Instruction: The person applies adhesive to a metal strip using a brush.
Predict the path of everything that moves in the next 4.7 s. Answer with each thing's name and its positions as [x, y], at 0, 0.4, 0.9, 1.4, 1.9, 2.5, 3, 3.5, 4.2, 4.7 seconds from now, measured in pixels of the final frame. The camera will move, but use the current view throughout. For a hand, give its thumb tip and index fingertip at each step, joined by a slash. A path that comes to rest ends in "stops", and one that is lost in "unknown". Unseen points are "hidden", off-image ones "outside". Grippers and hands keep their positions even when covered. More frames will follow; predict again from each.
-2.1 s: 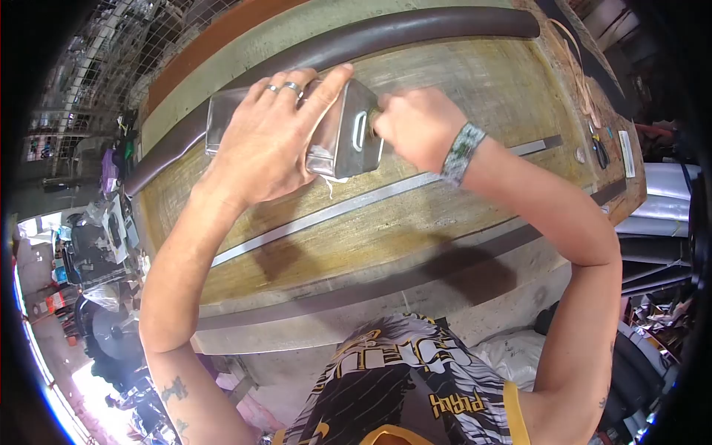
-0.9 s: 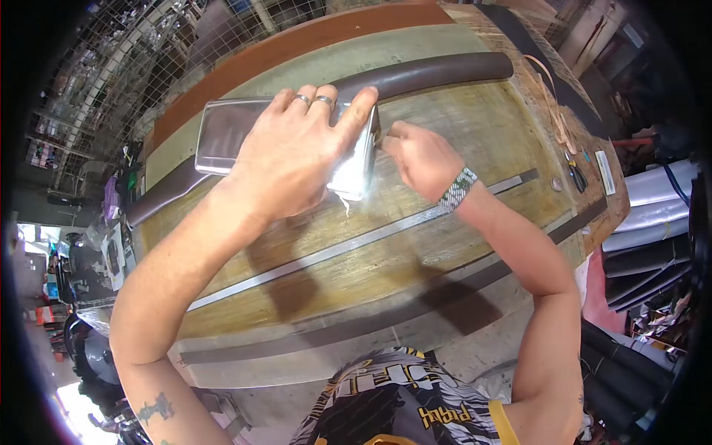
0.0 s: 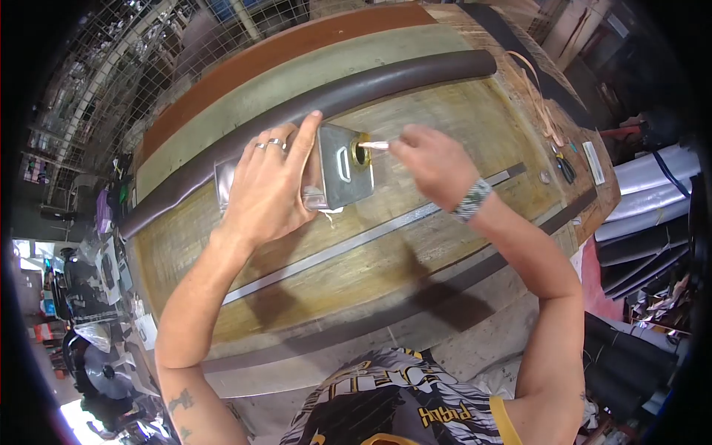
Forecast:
rectangular metal adhesive can: [309, 172] [272, 164] [307, 164] [315, 161] [277, 184] [268, 219] stops
orange toothbrush: [376, 146] [365, 164] [391, 149] [383, 168] [390, 170] [308, 289] [290, 285] [279, 289] [246, 302] [270, 285]
left hand: [309, 197]/[315, 113] [304, 174]/[347, 112] [310, 202]/[267, 123] [326, 196]/[263, 140] [296, 213]/[229, 191] [194, 319]/[186, 305] [178, 324]/[175, 316] stops
right hand: [406, 156]/[400, 150] [379, 164]/[372, 156] [425, 168]/[420, 164] [422, 181]/[408, 171] [409, 224]/[397, 189] [319, 313]/[317, 298] [302, 303]/[296, 292] [290, 307]/[286, 296] [257, 320]/[254, 311] [276, 310]/[277, 293]

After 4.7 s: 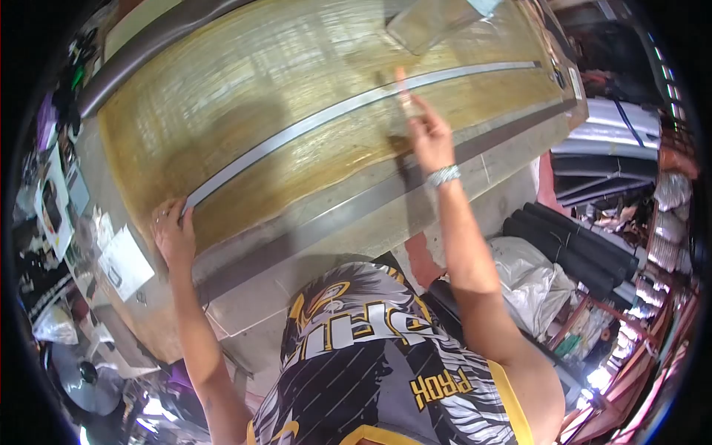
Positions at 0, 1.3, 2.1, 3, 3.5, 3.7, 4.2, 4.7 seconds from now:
orange toothbrush: [405, 91] [422, 96] [419, 101] [368, 113] [313, 137] [285, 158] [262, 171] [240, 184]
right hand: [411, 121]/[410, 102] [434, 120]/[426, 106] [435, 120]/[426, 107] [390, 132]/[378, 118] [337, 155]/[323, 142] [311, 166]/[299, 154] [287, 186]/[274, 177] [263, 198]/[253, 190]

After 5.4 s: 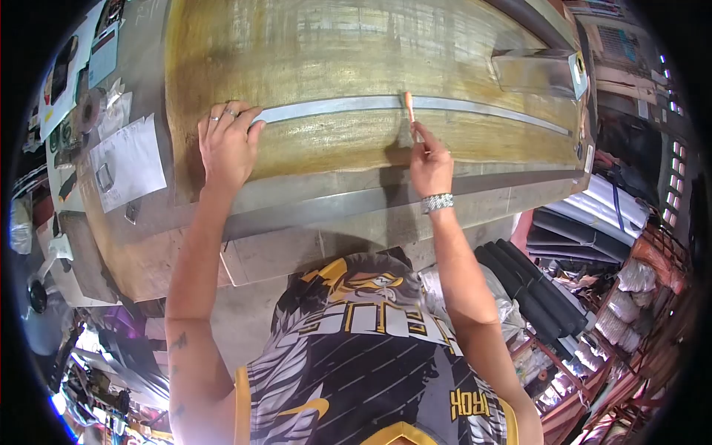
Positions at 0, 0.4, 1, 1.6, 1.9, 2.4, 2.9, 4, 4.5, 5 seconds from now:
rectangular metal adhesive can: [538, 73] [538, 73] [538, 73] [538, 73] [538, 73] [538, 73] [538, 73] [573, 82] [581, 86] [552, 74]
orange toothbrush: [412, 116] [351, 124] [429, 111] [350, 119] [319, 132] [526, 137] [528, 131] [612, 152] [583, 105] [581, 118]
left hand: [259, 124]/[257, 111] [260, 124]/[256, 110] [261, 124]/[257, 110] [262, 124]/[258, 110] [259, 125]/[254, 111] [255, 127]/[253, 111] [218, 110]/[205, 104] [570, 94]/[605, 72] [583, 94]/[622, 97] [551, 92]/[588, 60]
right hand: [409, 144]/[405, 125] [370, 151]/[361, 134] [434, 135]/[431, 117] [371, 146]/[364, 127] [334, 153]/[321, 132] [522, 153]/[524, 139] [527, 150]/[527, 137] [615, 176]/[618, 167] [580, 118]/[579, 113] [586, 137]/[581, 133]

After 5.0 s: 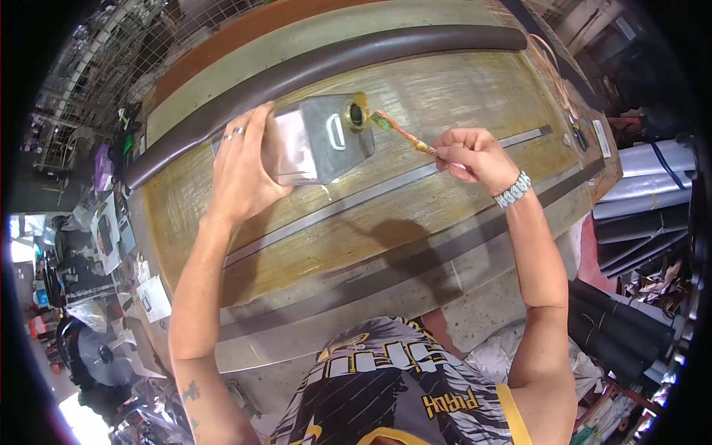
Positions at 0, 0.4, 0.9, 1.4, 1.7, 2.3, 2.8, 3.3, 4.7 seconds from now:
rectangular metal adhesive can: [303, 142] [322, 150] [296, 141] [305, 148] [310, 154] [317, 141] [288, 116] [276, 141] [264, 173]
orange toothbrush: [409, 137] [403, 126] [387, 115] [393, 151] [386, 153] [410, 131] [487, 84] [366, 233] [209, 281]
left hand: [288, 175]/[269, 104] [312, 181]/[287, 115] [293, 164]/[292, 97] [303, 163]/[340, 108] [310, 165]/[344, 118] [306, 173]/[286, 109] [307, 153]/[245, 135] [297, 196]/[235, 163] [185, 299]/[174, 284]
right hand: [441, 153]/[434, 154] [441, 142]/[435, 131] [433, 132]/[421, 125] [412, 152]/[399, 148] [391, 159]/[385, 150] [434, 146]/[427, 144] [497, 134]/[469, 110] [374, 272]/[371, 248] [217, 296]/[216, 290]

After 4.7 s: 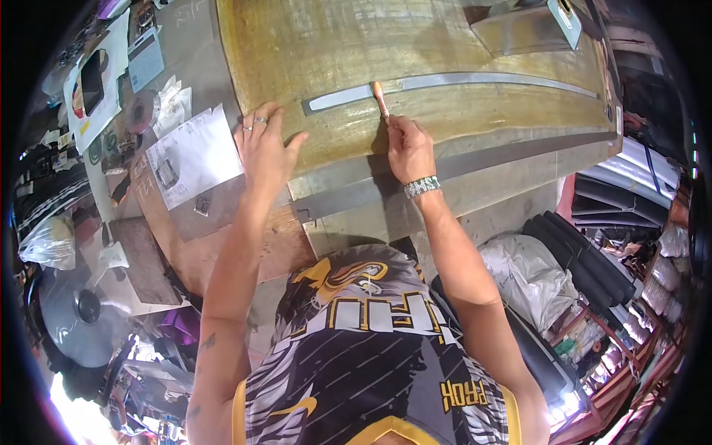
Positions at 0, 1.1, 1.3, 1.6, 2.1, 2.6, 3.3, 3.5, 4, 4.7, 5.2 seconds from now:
orange toothbrush: [382, 103] [419, 96] [401, 97] [428, 95] [345, 112] [376, 103] [344, 118] [314, 126] [310, 113] [401, 95] [452, 89]
right hand: [395, 127]/[392, 119] [424, 121]/[425, 109] [408, 123]/[402, 112] [429, 117]/[429, 104] [361, 134]/[355, 125] [382, 127]/[377, 117] [356, 142]/[348, 133] [335, 149]/[326, 141] [324, 135]/[320, 126] [411, 114]/[406, 106] [454, 108]/[452, 99]

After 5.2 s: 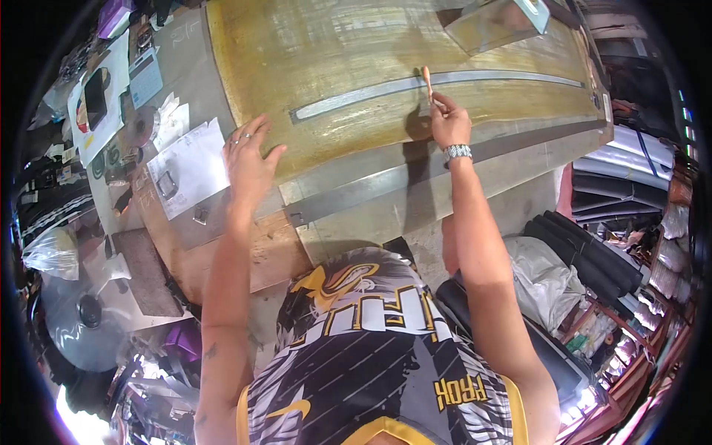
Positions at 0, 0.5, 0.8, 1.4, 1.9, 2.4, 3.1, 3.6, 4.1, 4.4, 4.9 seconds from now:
orange toothbrush: [429, 88] [430, 89] [387, 106] [398, 104] [441, 91] [480, 83] [486, 84] [527, 85] [525, 86] [531, 86] [540, 83]
left hand: [281, 149]/[267, 126] [280, 147]/[268, 125] [280, 146]/[267, 124] [282, 146]/[269, 121] [279, 147]/[269, 123] [279, 149]/[267, 122] [274, 150]/[264, 122] [312, 128]/[298, 120] [463, 144]/[455, 125] stops
right hand: [433, 106]/[431, 98] [435, 103]/[432, 95] [397, 125]/[391, 119] [419, 119]/[413, 111] [452, 110]/[446, 103] [489, 98]/[483, 88] [490, 95]/[486, 93] [529, 99]/[526, 93] [530, 98]/[526, 91] [538, 98]/[535, 92] [545, 98]/[541, 87]

